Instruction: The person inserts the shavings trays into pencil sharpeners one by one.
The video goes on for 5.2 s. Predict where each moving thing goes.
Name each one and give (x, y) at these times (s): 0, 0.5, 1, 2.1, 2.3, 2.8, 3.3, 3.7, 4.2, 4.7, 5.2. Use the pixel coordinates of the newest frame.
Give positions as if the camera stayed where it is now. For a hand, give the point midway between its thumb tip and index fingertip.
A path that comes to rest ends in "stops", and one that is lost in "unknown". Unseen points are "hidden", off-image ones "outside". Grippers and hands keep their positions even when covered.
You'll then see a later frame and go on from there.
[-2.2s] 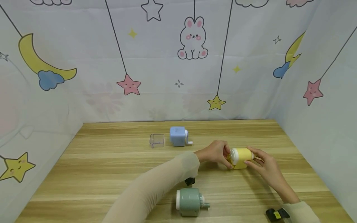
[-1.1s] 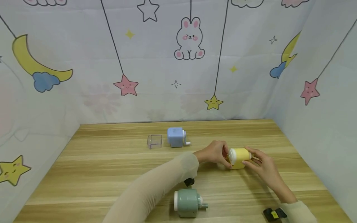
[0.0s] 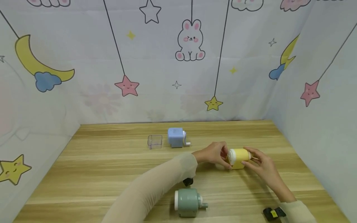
left hand: (225, 160) (221, 157) (216, 155) (201, 159) (199, 160) (190, 162) (184, 162) (175, 162) (168, 161) (160, 160) (154, 156)
right hand: (239, 155) (239, 155) (239, 155) (245, 163) (238, 164) (217, 167) (205, 162) (203, 160) (198, 156) (193, 153) (190, 149)

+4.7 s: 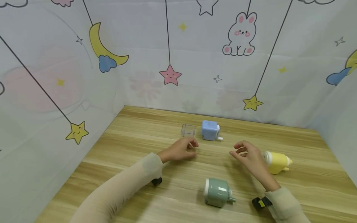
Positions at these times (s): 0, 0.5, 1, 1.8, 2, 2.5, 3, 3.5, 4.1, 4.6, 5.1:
left hand: (193, 150) (188, 145) (184, 144) (181, 141) (180, 139) (179, 132) (181, 131) (181, 131) stops
right hand: (228, 148) (225, 144) (223, 143) (221, 140) (221, 139) (220, 138) (220, 135) (218, 132) (215, 130) (212, 128) (211, 128)

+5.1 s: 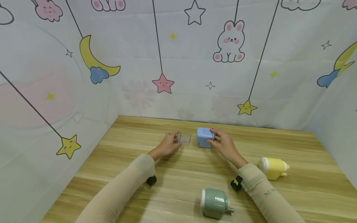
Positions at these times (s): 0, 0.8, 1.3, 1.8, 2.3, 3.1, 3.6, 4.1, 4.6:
clear plastic shavings tray: (184, 138) (183, 138) (184, 138) (184, 138) (186, 138) (188, 138) (189, 138) (191, 138) (192, 138)
left hand: (177, 136) (177, 136) (177, 136) (177, 136) (179, 136) (181, 136) (181, 136) (183, 136) (184, 136)

